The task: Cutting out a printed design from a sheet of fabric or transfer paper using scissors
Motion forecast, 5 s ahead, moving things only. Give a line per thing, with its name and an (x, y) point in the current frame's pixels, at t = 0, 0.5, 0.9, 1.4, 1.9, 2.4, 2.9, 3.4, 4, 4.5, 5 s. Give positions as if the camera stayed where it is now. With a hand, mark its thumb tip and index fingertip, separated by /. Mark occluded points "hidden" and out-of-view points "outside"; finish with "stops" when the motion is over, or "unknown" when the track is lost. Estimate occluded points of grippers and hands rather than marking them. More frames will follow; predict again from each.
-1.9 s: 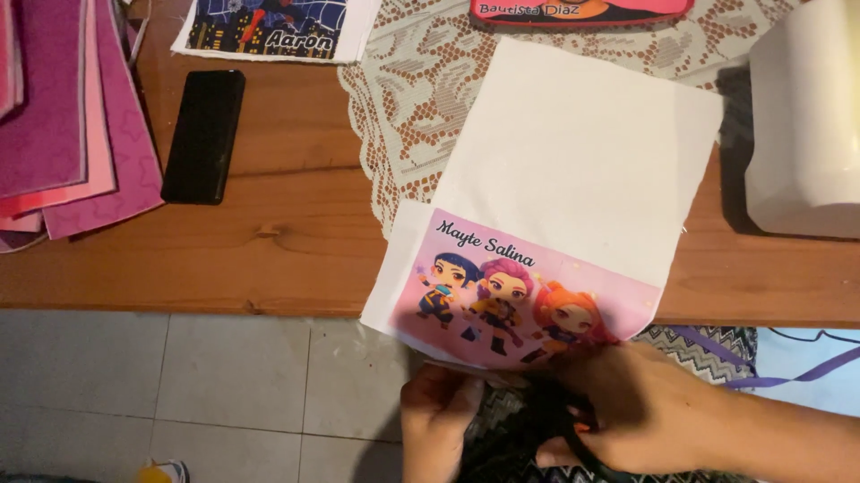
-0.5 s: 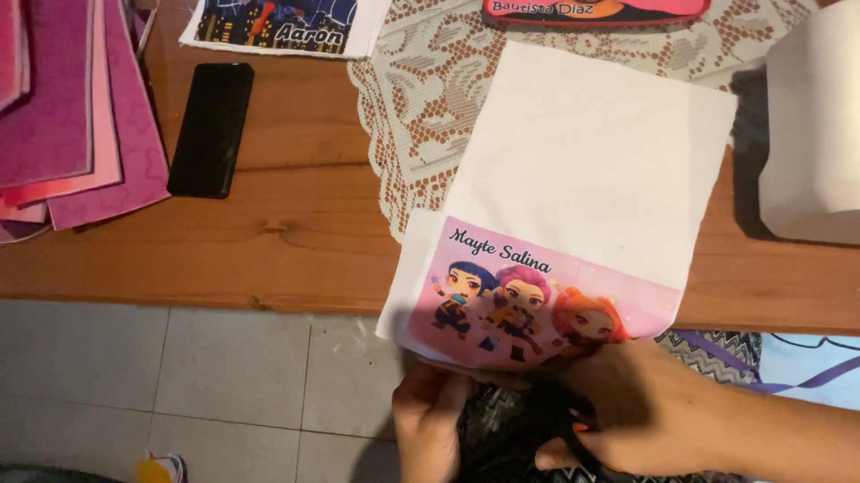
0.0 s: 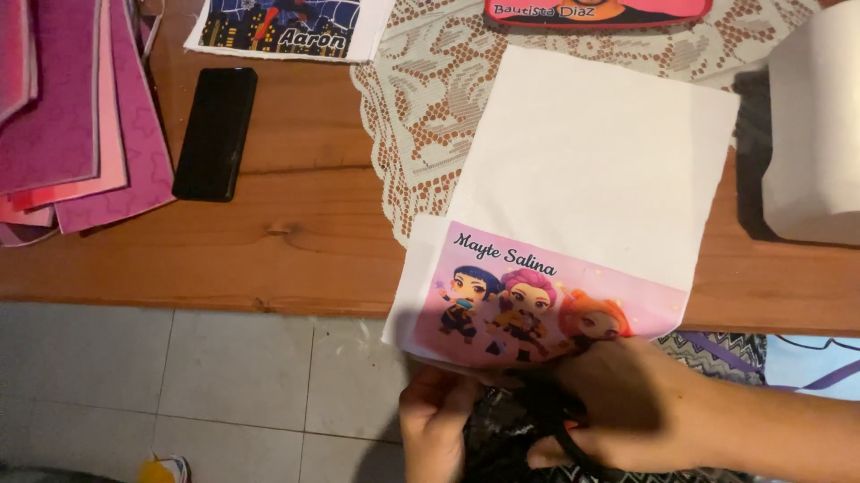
white fabric sheet with pink cartoon print: (572, 223) (574, 220) (576, 221) (579, 222) (581, 223) (585, 223) (589, 221) (589, 223) (595, 226) (598, 225) (603, 225)
left hand: (479, 371)/(488, 381) (461, 366)/(461, 336) (463, 360)/(488, 362) (467, 355)/(488, 361) (473, 365)/(482, 366) (462, 359)/(481, 345) (453, 360)/(474, 342) (457, 360)/(460, 334) (468, 367)/(463, 329) (475, 367)/(473, 344) (476, 376)/(479, 356)
right hand: (537, 460)/(548, 403) (533, 443)/(521, 386) (528, 459)/(486, 378) (531, 452)/(519, 393) (528, 448)/(559, 409) (524, 449)/(550, 407) (526, 452)/(566, 410) (516, 452)/(545, 415) (517, 445)/(536, 433) (514, 442)/(521, 386) (509, 428)/(534, 411)

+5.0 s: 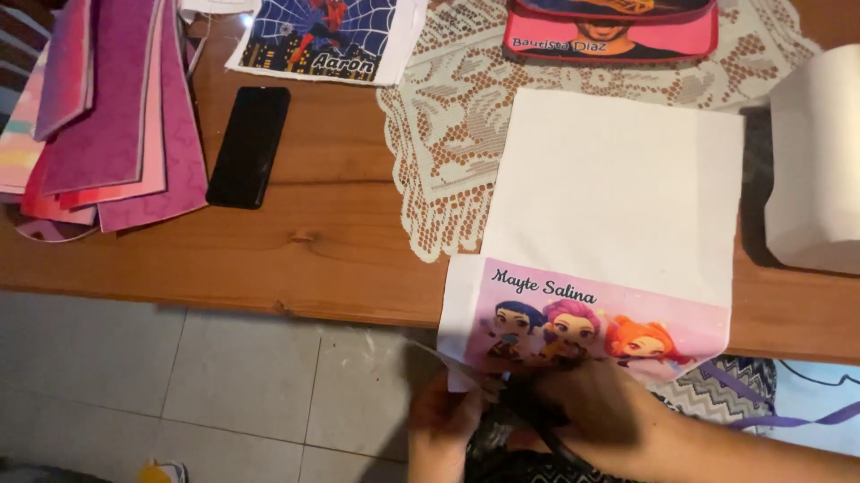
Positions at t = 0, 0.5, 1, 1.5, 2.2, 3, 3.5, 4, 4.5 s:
white fabric sheet with pink cartoon print: (607, 250) (589, 249) (515, 223) (514, 213) (520, 215) (525, 216) (530, 219) (532, 221) (534, 226)
black-handled scissors: (511, 394) (580, 182) (452, 175) (592, 276) (596, 416) (608, 424) (611, 428) (609, 426) (602, 424)
thin white fabric strip: (461, 381) (339, 344) hidden hidden hidden hidden hidden hidden hidden
left hand: (478, 393)/(483, 373) (315, 377)/(297, 363) (507, 353)/(521, 346) (508, 344)/(525, 353) (525, 368)/(527, 366) (540, 380)/(548, 380) (559, 388)/(557, 397) (563, 395)/(560, 407) (564, 404)/(552, 414)
right hand: (510, 444)/(535, 429) (598, 241)/(637, 208) (468, 199)/(482, 148) (591, 348)/(603, 326) (600, 481)/(641, 459) (610, 480)/(664, 475) outside/(667, 479) outside/(661, 473) (597, 480)/(651, 469)

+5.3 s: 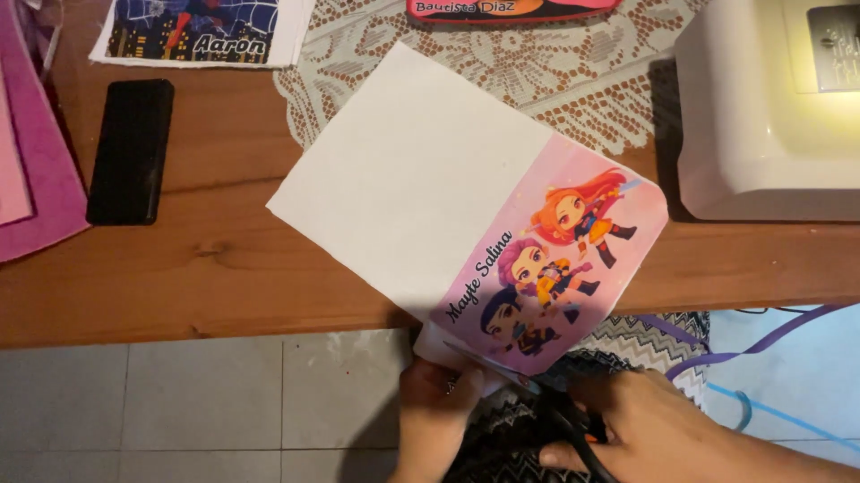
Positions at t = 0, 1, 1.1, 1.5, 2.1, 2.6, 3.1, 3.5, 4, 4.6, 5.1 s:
white fabric sheet with pink cartoon print: (470, 215) (477, 223) (477, 227) stops
black-handled scissors: (540, 392) (532, 390) (531, 391) (530, 384) (530, 384) (527, 384) (525, 379) (524, 377) (521, 374) (519, 374) (511, 375)
white fabric offcut: (450, 356) (459, 368) (459, 371) (457, 366) (464, 373) (464, 377) (475, 375) (473, 377) (472, 382) hidden hidden
left hand: (475, 370)/(483, 351) (498, 379)/(498, 365) (507, 384)/(503, 372) (488, 376)/(486, 367) (454, 351)/(462, 344) (463, 356)/(466, 356) (478, 358)/(480, 365) (482, 369)/(481, 378) (473, 373)/(478, 378) (450, 365)/(461, 363) (448, 367)/(462, 365)
right hand: (543, 452)/(594, 433) (535, 448)/(573, 421) (531, 454)/(548, 411) (534, 438)/(574, 419) (534, 448)/(575, 417) (530, 447)/(564, 416) (533, 441)/(583, 413) (540, 434)/(598, 417) (535, 427)/(586, 415) (529, 433)/(579, 414) (521, 429)/(573, 415)

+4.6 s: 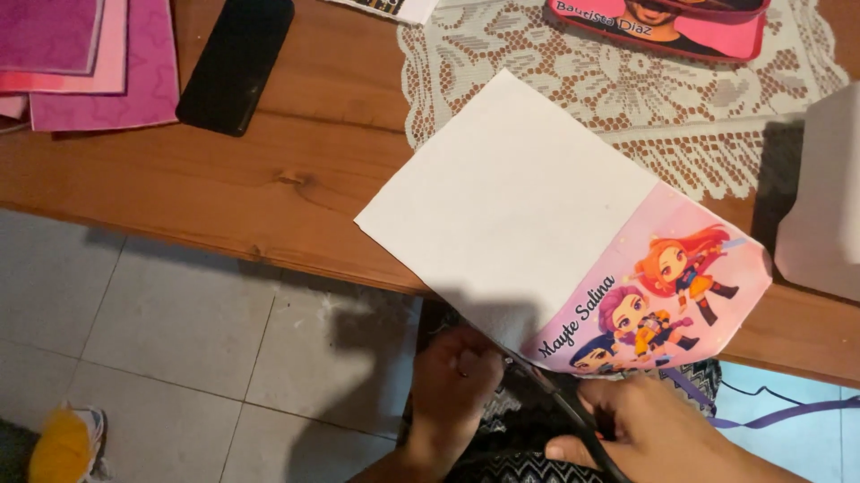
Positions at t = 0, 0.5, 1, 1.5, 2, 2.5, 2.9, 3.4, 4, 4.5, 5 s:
black-handled scissors: (548, 386) (543, 386) (542, 385) (540, 385) (536, 382) (535, 382) (530, 376) stops
left hand: (486, 360)/(498, 361) (484, 361)/(498, 363) (474, 353)/(485, 351) (474, 361)/(487, 353) (474, 355)/(487, 350) (466, 347)/(477, 347) (475, 352)/(480, 353) (467, 349)/(470, 341) (462, 343)/(467, 347) (465, 348)/(471, 347) (473, 351)/(471, 358)
right hand: (550, 446)/(601, 440) (545, 440)/(598, 439) (542, 441)/(594, 438) (540, 445)/(589, 433) (539, 433)/(589, 436) (537, 435)/(586, 432) (530, 427)/(584, 428) (532, 431)/(582, 432) (531, 433)/(577, 431) stops

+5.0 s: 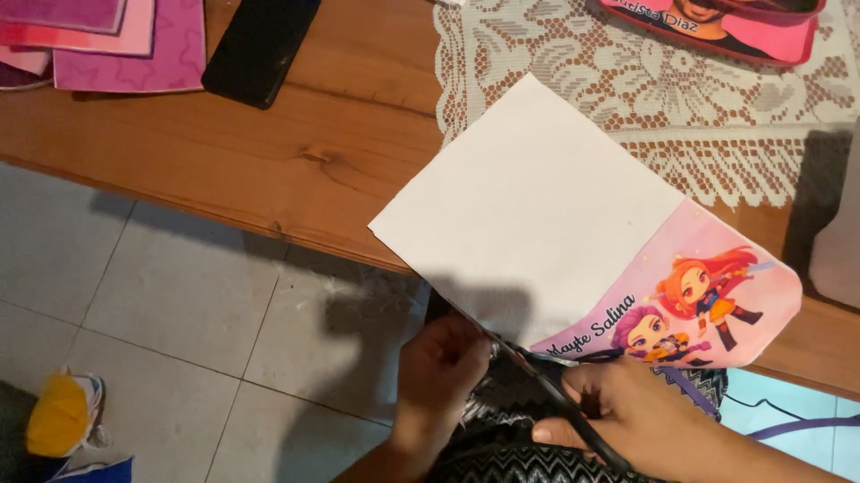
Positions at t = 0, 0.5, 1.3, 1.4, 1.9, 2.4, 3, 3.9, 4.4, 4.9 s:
black-handled scissors: (537, 374) (531, 376) (530, 376) (529, 377) (525, 372) (526, 373) (520, 370) (520, 370) (516, 368) (512, 365)
left hand: (485, 344)/(484, 351) (488, 351)/(490, 354) (465, 342)/(473, 341) (464, 343)/(474, 342) (469, 344)/(471, 349) (453, 331)/(460, 339) (457, 338)/(467, 342) (445, 332)/(445, 339) stops
right hand: (536, 430)/(587, 427) (527, 432)/(576, 426) (524, 428)/(566, 427) (524, 431)/(568, 427) (518, 423)/(569, 425) (516, 422)/(568, 424) (513, 420)/(563, 416) (506, 421)/(560, 417) (501, 415)/(558, 413) (500, 413)/(562, 408)

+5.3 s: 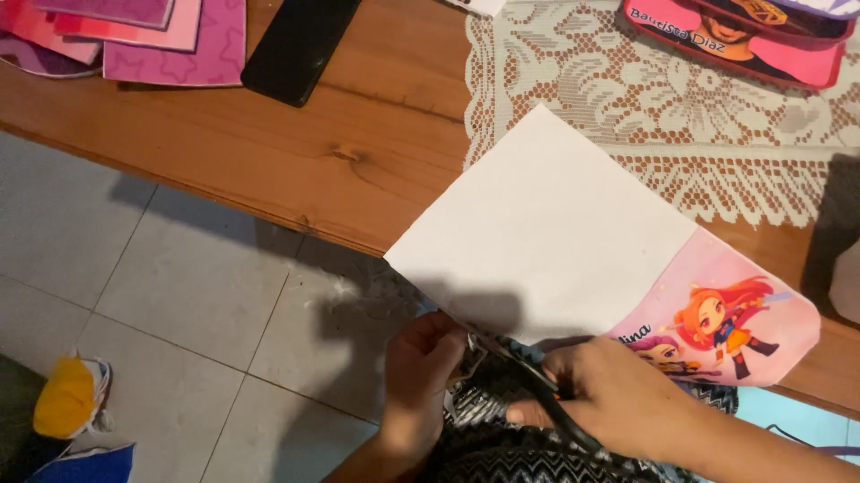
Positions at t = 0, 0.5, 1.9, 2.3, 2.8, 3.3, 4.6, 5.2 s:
white fabric sheet with pink cartoon print: (590, 267) (590, 269) (593, 279) (595, 280) (596, 283) (600, 282) (593, 280) (578, 219)
black-handled scissors: (521, 368) (515, 366) (503, 353) (500, 351) (495, 347) (486, 341) (463, 330) (488, 155)
white fabric offcut: hidden hidden hidden hidden (477, 391) (471, 396) (462, 406) hidden
left hand: (459, 335)/(458, 349) (458, 346)/(462, 351) (477, 350)/(484, 343) (481, 343)/(485, 341) (491, 345)/(490, 347) (487, 344)/(489, 349) (475, 338)/(479, 336) (372, 290)/(380, 284)
right hand: (507, 415)/(572, 415) (501, 418)/(568, 412) (490, 405)/(541, 406) (488, 402)/(538, 403) (485, 402)/(533, 403) (477, 397)/(527, 400) (465, 385)/(522, 386) (495, 204)/(534, 164)

